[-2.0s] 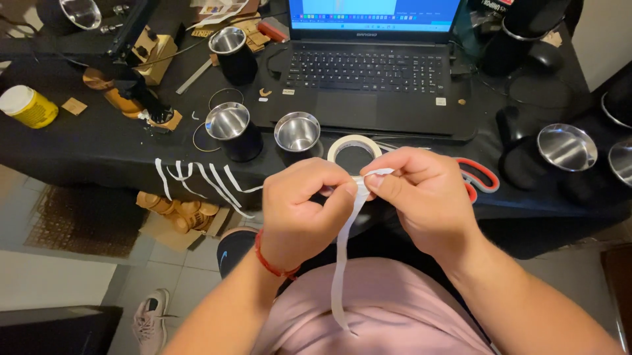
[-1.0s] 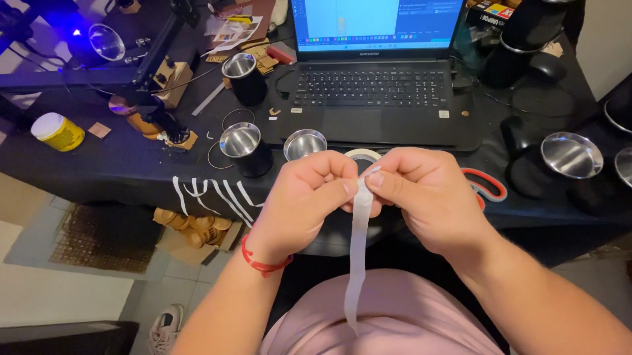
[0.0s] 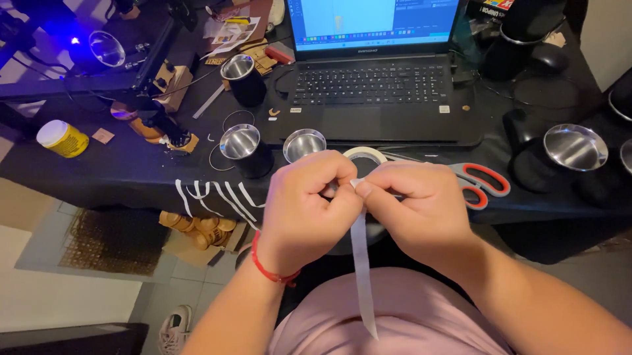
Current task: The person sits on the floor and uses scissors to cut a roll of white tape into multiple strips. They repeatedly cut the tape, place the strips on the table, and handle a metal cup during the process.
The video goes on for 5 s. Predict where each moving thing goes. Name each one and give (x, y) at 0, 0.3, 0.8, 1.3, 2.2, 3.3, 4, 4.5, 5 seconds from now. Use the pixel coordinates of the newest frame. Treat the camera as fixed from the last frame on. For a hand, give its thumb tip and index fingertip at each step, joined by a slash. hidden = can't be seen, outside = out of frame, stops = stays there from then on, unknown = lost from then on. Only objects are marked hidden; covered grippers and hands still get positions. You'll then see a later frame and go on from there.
grey and red scissors: (462, 177) (462, 177) (462, 177) (462, 177) (462, 177) (462, 177) (462, 177) (462, 177) (429, 174)
white tape strip: (361, 258) (350, 257) (356, 222) (362, 233) (345, 245) (344, 197) (321, 223) (323, 229) (306, 228)
left hand: (350, 186)/(341, 199) (343, 185)/(350, 194) (336, 180)/(340, 192) (349, 181)/(346, 195) (355, 183)/(364, 186) (352, 267)/(355, 258) (317, 254)/(320, 225) (331, 241)/(331, 240) (313, 238)/(311, 235)
right hand: (361, 184)/(364, 207) (365, 181)/(357, 202) (408, 138)/(386, 135) (360, 175)/(366, 183) (377, 151)/(378, 160) (334, 107)/(339, 113) (337, 256)/(324, 241) (349, 264)/(338, 262) (463, 195)/(469, 165)

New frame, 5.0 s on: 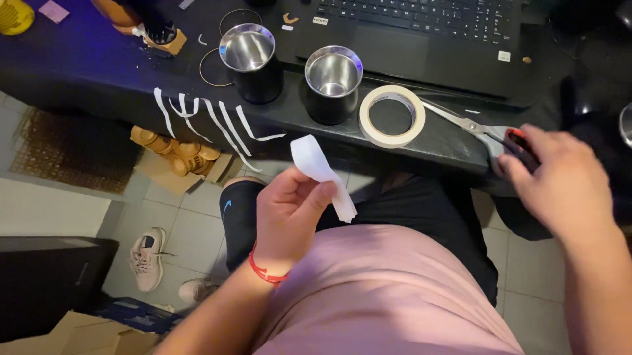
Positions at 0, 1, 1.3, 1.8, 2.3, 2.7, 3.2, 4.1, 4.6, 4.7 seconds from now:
grey and red scissors: (481, 132) (472, 235) (468, 284) (458, 285) (528, 237) (495, 203) (392, 214) (290, 128) (331, 218) (322, 223)
white tape strip: (324, 174) (317, 215) (332, 231) (340, 235) (333, 225) (323, 199) (292, 167) (259, 170) (295, 187) (305, 187)
short wide white tape strip: hidden hidden hidden hidden hidden (316, 161) (293, 129) stops
left hand: (332, 186)/(328, 183) (316, 232)/(313, 227) (321, 243)/(314, 240) (329, 244)/(318, 246) (317, 240)/(309, 238) (310, 202)/(309, 155) (295, 176)/(305, 147) (251, 152)/(291, 144) (293, 193)/(310, 164) (311, 192)/(329, 166)

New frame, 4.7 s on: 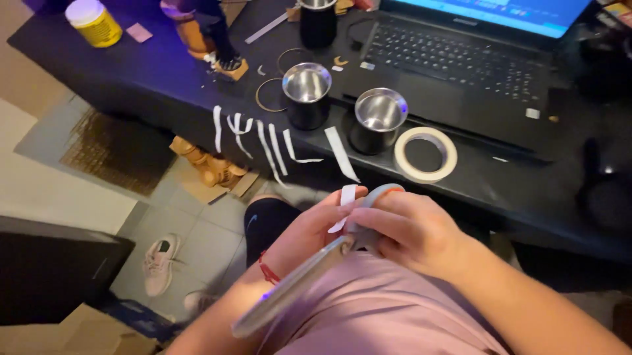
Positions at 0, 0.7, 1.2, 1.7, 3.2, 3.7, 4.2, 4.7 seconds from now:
grey and red scissors: (346, 245) (373, 249) (417, 120) (433, 111) (364, 206) (370, 213) (373, 216) (375, 221)
white tape strip: (346, 204) (385, 206) (393, 203) (326, 154) (309, 122) (313, 129) (320, 133) (323, 141)
left hand: (350, 210)/(367, 189) (382, 218)/(400, 206) (341, 194)/(339, 206) (319, 151)/(318, 160) (301, 136)/(306, 118) (302, 135)/(310, 123) (306, 137)/(314, 128) (304, 135)/(312, 142)
right hand: (377, 232)/(346, 212) (401, 234)/(373, 217) (410, 189)/(413, 132) (419, 173)/(410, 112) (377, 253)/(358, 188) (382, 255)/(363, 194) (386, 257)/(366, 197) (387, 273)/(368, 203)

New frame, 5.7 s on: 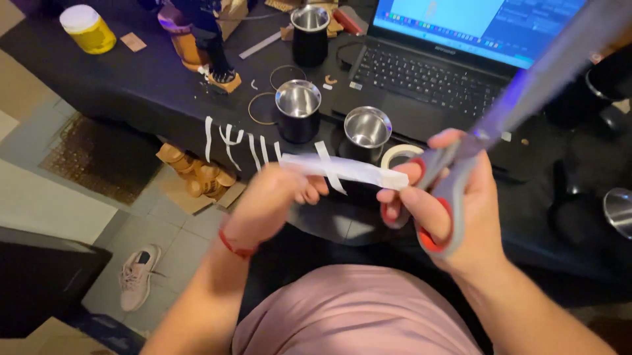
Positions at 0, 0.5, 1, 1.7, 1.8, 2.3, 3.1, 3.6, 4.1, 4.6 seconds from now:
grey and red scissors: (476, 140) (425, 211) (433, 211) (371, 263) (371, 263) (373, 255) (374, 256) (371, 255) (372, 260) (377, 269)
white tape strip: (346, 170) (338, 177) (338, 184) (310, 174) (314, 176) (311, 174) (308, 174) (310, 180) stops
left hand: (310, 189)/(325, 201) (336, 197)/(336, 212) (337, 205)/(336, 223) (313, 192)/(309, 209) (315, 192)/(310, 210) (311, 189)/(302, 211) (308, 187)/(302, 210) (309, 192)/(303, 212) stops
right hand: (401, 195)/(427, 152) (385, 235)/(414, 195) (385, 241)/(412, 201) (409, 316)/(378, 240) (407, 313)/(373, 237) (395, 307)/(370, 238) (396, 312)/(371, 242) (390, 312)/(367, 244) (392, 316)/(367, 248) (398, 321)/(368, 251)

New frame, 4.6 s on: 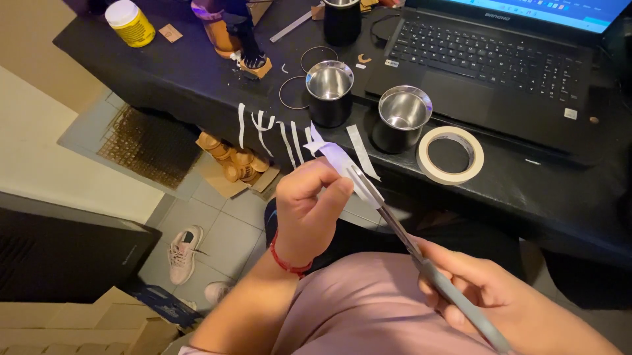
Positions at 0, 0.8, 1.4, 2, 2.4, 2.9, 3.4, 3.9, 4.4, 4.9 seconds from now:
grey and red scissors: (420, 260) (413, 256) (411, 256) (411, 257) (428, 260) (571, 209) (542, 183) stops
white tape strip: (346, 166) (341, 166) (349, 178) (353, 177) (357, 175) (367, 193) (425, 203) (381, 207) (342, 201) (204, 132)
narrow white tape strip: hidden hidden hidden hidden hidden (326, 232) (339, 251) (325, 269) (276, 233) (173, 137)
left hand: (347, 179)/(338, 202) (348, 183)/(342, 203) (334, 150)/(333, 173) (337, 150)/(316, 187) (332, 149)/(334, 154) (343, 183)/(350, 176) (387, 230)/(414, 192) (369, 243)/(394, 217) (288, 195)/(297, 179) (210, 112)/(204, 122)
right hand: (439, 314)/(406, 239) (426, 309)/(400, 239) (424, 306)/(402, 238) (423, 306)/(404, 240) (454, 319)/(426, 245) (607, 256)/(586, 218) (567, 207)/(558, 172) (394, 223)/(384, 190) (353, 212)/(351, 209) (224, 162)/(229, 152)

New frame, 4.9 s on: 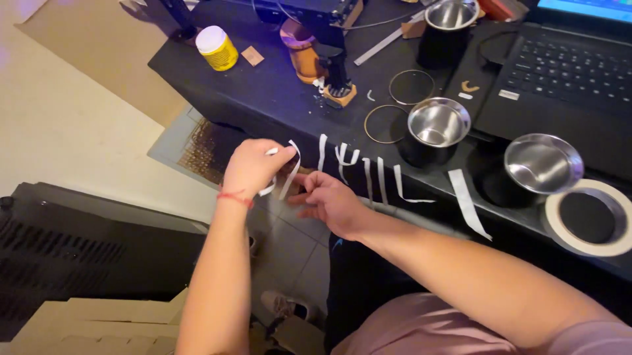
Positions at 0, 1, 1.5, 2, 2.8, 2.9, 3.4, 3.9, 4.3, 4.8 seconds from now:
white tape strip: (292, 172) (298, 167) (301, 166) (315, 155) stops
short wide white tape strip: (467, 204) (467, 204) (467, 204) (467, 204) (467, 204) (467, 204) (467, 204) (469, 202) (529, 280) (527, 266)
narrow white tape strip: (269, 185) (288, 159) (292, 156) (279, 156) (297, 137) (299, 134) (301, 140) stops
left hand: (298, 150)/(290, 157) (311, 143)/(301, 146) (313, 139)/(295, 147) (271, 144)/(271, 133) (304, 129)/(272, 138) (305, 128)/(272, 139) (310, 193)/(286, 182) (465, 211)/(462, 223) (514, 279)/(513, 278) (527, 286)/(524, 277)
right hand: (308, 201)/(315, 192) (309, 192)/(316, 183) (309, 194)/(316, 185) (351, 236)/(347, 237) (398, 255)/(389, 254) (401, 254)/(392, 254) (480, 283)/(465, 275) (545, 296)/(526, 291) (563, 308)/(536, 310) (580, 329)/(565, 312)

